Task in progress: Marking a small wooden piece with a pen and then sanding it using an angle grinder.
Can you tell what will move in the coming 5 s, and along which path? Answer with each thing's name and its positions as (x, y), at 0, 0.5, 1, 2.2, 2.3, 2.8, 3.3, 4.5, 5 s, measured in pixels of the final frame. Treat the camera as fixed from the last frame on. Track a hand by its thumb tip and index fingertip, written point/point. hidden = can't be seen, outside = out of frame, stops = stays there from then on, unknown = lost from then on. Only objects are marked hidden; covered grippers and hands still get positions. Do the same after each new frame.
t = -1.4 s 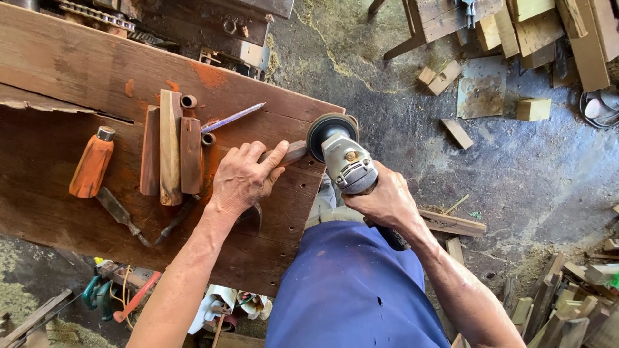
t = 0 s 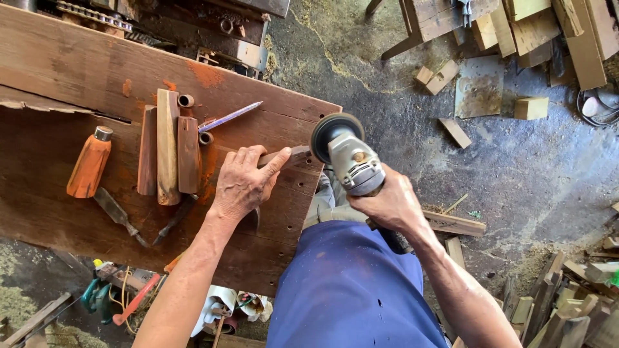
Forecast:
left hand: (276, 168)/(290, 150) (274, 165)/(289, 150) (268, 171)/(284, 152) (267, 166)/(285, 151) (269, 168)/(286, 151) (276, 170)/(284, 149) (274, 168)/(285, 150) (270, 176)/(277, 151) (271, 174)/(279, 147)
right hand: (341, 203)/(358, 181) (328, 205)/(347, 182) (342, 205)/(360, 182) (335, 197)/(354, 176) (335, 201)/(354, 178) (330, 210)/(348, 188) (336, 206)/(354, 183) (337, 207)/(355, 187) (331, 209)/(352, 187)

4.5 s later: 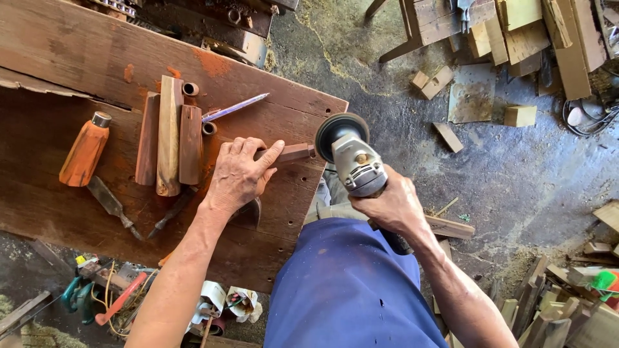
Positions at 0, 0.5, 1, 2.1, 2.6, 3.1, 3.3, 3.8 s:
silver and black angle grinder: (361, 170) (353, 171) (352, 167) (352, 159) (359, 157) (349, 154) (350, 153) (366, 156)
small dark faceted wooden piece: (285, 153) (284, 151) (284, 150) (284, 138) (285, 139) (281, 140) (281, 141) (285, 146)
left hand: (273, 169)/(283, 144) (274, 168)/(284, 141) (272, 161)/(284, 144) (272, 155)/(281, 130) (277, 157)/(286, 134) (274, 155)/(287, 135) (269, 153)/(289, 140) (270, 154)/(290, 140)
right hand: (343, 201)/(361, 182) (337, 203)/(358, 182) (335, 200)/(356, 179) (335, 194)/(353, 171) (342, 190)/(359, 169) (337, 184)/(357, 165) (334, 182)/(355, 164) (355, 185)/(366, 160)

